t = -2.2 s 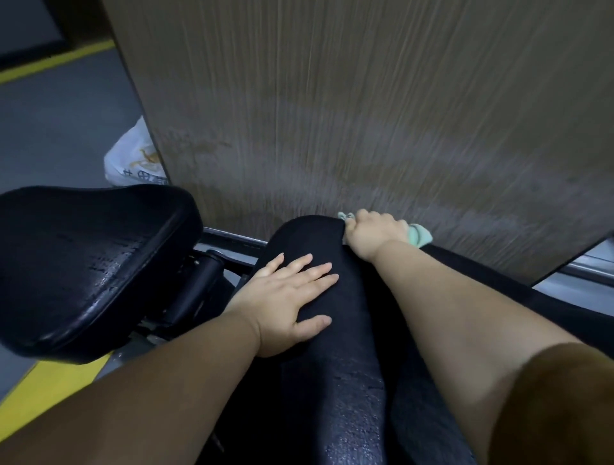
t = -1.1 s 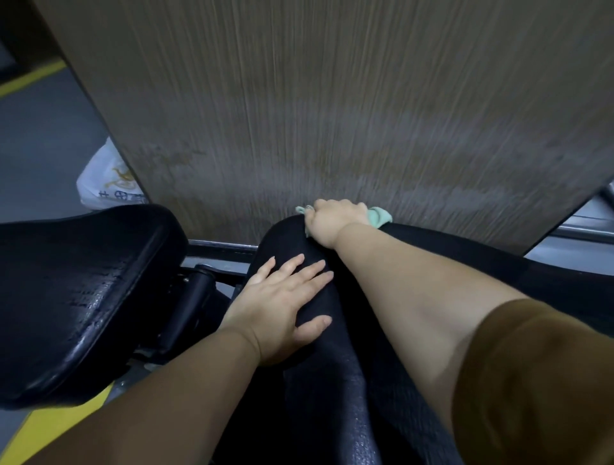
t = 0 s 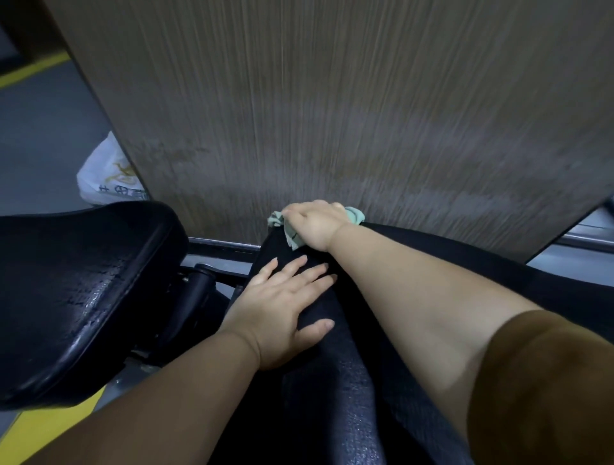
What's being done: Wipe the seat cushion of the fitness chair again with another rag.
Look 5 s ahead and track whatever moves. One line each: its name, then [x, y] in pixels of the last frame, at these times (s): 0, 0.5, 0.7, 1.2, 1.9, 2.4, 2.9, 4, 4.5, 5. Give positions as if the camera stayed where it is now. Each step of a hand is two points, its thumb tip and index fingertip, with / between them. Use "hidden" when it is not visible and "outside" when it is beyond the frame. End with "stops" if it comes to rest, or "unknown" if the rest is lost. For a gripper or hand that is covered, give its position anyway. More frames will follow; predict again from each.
light green cleaning rag: [315, 222] [307, 255] [313, 252] [305, 241] [267, 293] [242, 390] [260, 297] [247, 378] [253, 339] [241, 435]
left hand: [332, 317]/[336, 267] [324, 305]/[315, 254] [334, 310]/[338, 260] [335, 229]/[322, 207] [279, 282]/[248, 257] [269, 371]/[225, 333] [280, 284]/[246, 259] [262, 355]/[221, 325] [265, 323]/[234, 295] [258, 419]/[207, 380]
right hand: [288, 210]/[284, 218] [329, 232]/[313, 218] [373, 285]/[362, 255] [360, 272]/[373, 242] [358, 273]/[371, 246] [335, 325]/[356, 284] stops

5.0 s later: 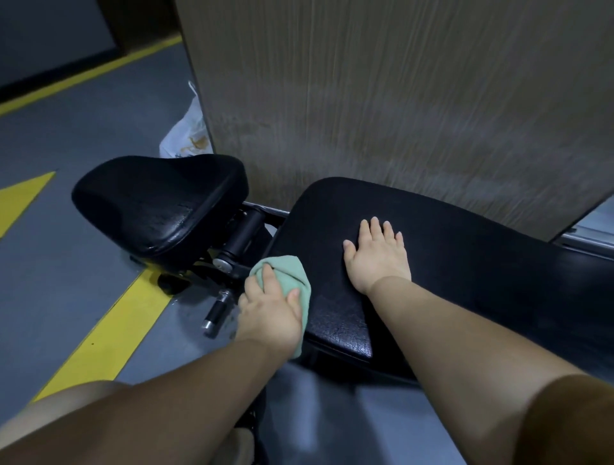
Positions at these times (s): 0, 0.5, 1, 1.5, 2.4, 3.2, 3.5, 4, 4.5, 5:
light green cleaning rag: [279, 295] [291, 240] [279, 279] [275, 327] [335, 315] [340, 317] [352, 327] [457, 356] [387, 336] [488, 355]
left hand: [291, 286]/[261, 261] [298, 225]/[278, 219] [289, 262]/[263, 245] [265, 276]/[282, 286] [301, 292]/[313, 269] [311, 292]/[322, 275] [319, 300]/[322, 276] [347, 317]/[348, 279] [355, 329]/[348, 282] [351, 326]/[347, 281]
right hand: [349, 240]/[367, 219] [348, 240]/[367, 219] [348, 244]/[362, 222] [283, 299]/[265, 271] [320, 356]/[312, 308] [322, 350]/[320, 304] [354, 365]/[338, 318] [449, 411]/[439, 338] [367, 392]/[364, 320] [473, 428]/[466, 332]

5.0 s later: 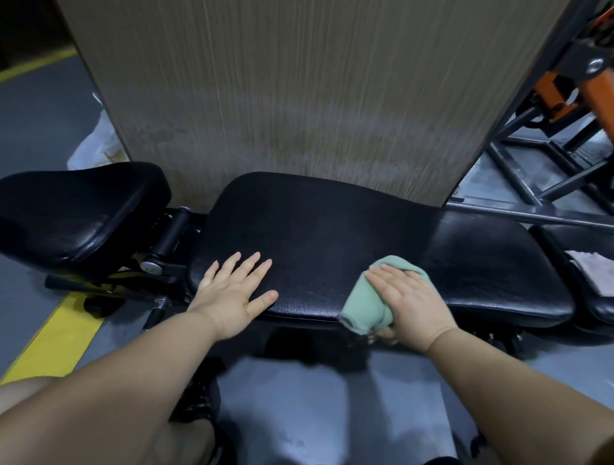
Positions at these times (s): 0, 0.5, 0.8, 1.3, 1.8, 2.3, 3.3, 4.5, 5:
light green cleaning rag: [386, 293] [332, 296] [326, 296] [365, 300] [447, 290] [395, 295] [379, 298] [453, 295] [543, 299]
left hand: [272, 290]/[268, 256] [274, 286]/[270, 254] [277, 287]/[269, 253] [345, 279]/[330, 248] [351, 280]/[337, 246] [354, 278]/[337, 246] [362, 285]/[338, 247] [449, 274]/[430, 249] [446, 278]/[429, 248]
right hand: [381, 352]/[369, 281] [304, 352]/[311, 270] [306, 356]/[310, 283] [360, 355]/[345, 292] [425, 344]/[423, 277] [386, 337]/[373, 281] [374, 348]/[356, 283] [438, 320]/[432, 279] [529, 344]/[524, 279]

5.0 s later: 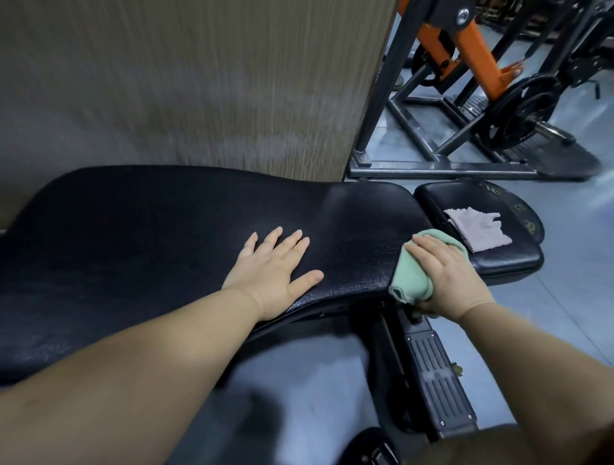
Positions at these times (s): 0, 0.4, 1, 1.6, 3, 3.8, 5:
light green cleaning rag: [425, 266] [385, 270] [396, 274] [424, 264] [381, 201] [424, 266] [400, 243]
left hand: [317, 270]/[307, 234] [318, 269]/[307, 233] [319, 271]/[307, 233] [320, 270]/[307, 232] [330, 260]/[320, 219] stops
right hand: [417, 313]/[407, 248] [370, 313]/[358, 250] [386, 316]/[364, 259] [391, 294]/[414, 231] [374, 179]/[375, 178] [415, 256]/[427, 234] [376, 225]/[384, 204]

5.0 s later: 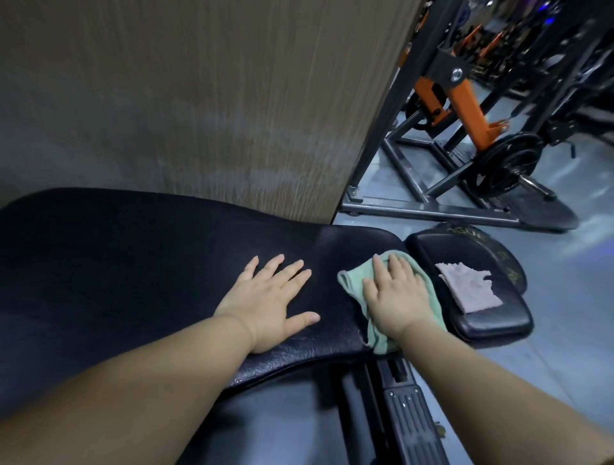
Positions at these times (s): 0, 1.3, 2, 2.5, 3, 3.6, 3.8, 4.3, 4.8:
light green cleaning rag: [391, 297] [359, 241] [344, 326] [332, 267] [319, 238] [311, 337] [304, 336] [289, 259] [288, 233]
left hand: [317, 312]/[309, 264] [317, 311]/[309, 264] [319, 302]/[307, 259] [315, 299]/[302, 252] [315, 300]/[301, 252] [254, 335]/[259, 270] [226, 340]/[244, 277] [233, 319]/[230, 262] [238, 321]/[231, 265]
right hand: [367, 276]/[376, 253] [340, 219]/[351, 219] [316, 333]/[325, 301] [309, 258]/[308, 235] [302, 218]/[302, 216] [285, 356]/[293, 329] [274, 353]/[283, 324] [264, 250]/[271, 226] [268, 216]/[273, 210]

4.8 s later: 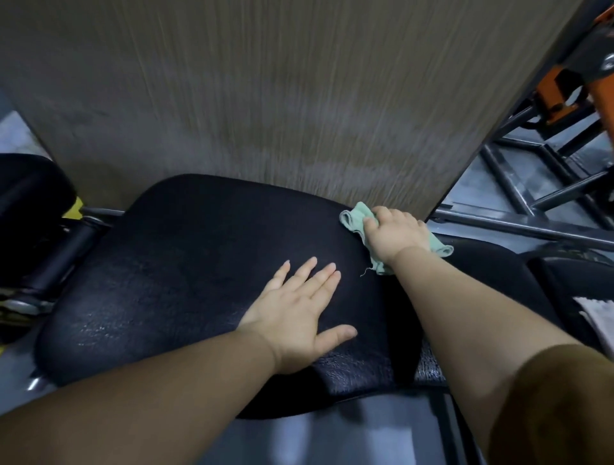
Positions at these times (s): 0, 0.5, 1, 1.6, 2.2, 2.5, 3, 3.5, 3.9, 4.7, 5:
light green cleaning rag: [390, 238] [382, 344] [361, 319] [354, 231] [354, 286] [331, 346] [320, 288] [325, 218] [319, 229] [229, 364] [247, 343]
left hand: [352, 328]/[339, 265] [339, 324]/[333, 257] [311, 313]/[317, 258] [315, 302]/[307, 250] [312, 295]/[301, 245] [286, 327]/[299, 267] [274, 272]/[273, 238] [270, 271]/[264, 232] [267, 267]/[262, 228] [260, 338]/[268, 267] [287, 338]/[278, 282]
right hand: [372, 217]/[374, 211] [346, 350]/[358, 318] [325, 312]/[338, 271] [331, 220]/[340, 201] [323, 276]/[337, 246] [290, 363]/[312, 334] [286, 278]/[300, 245] [303, 202]/[312, 189] [293, 222]/[304, 202] [307, 303]/[286, 276] [316, 279]/[312, 253]

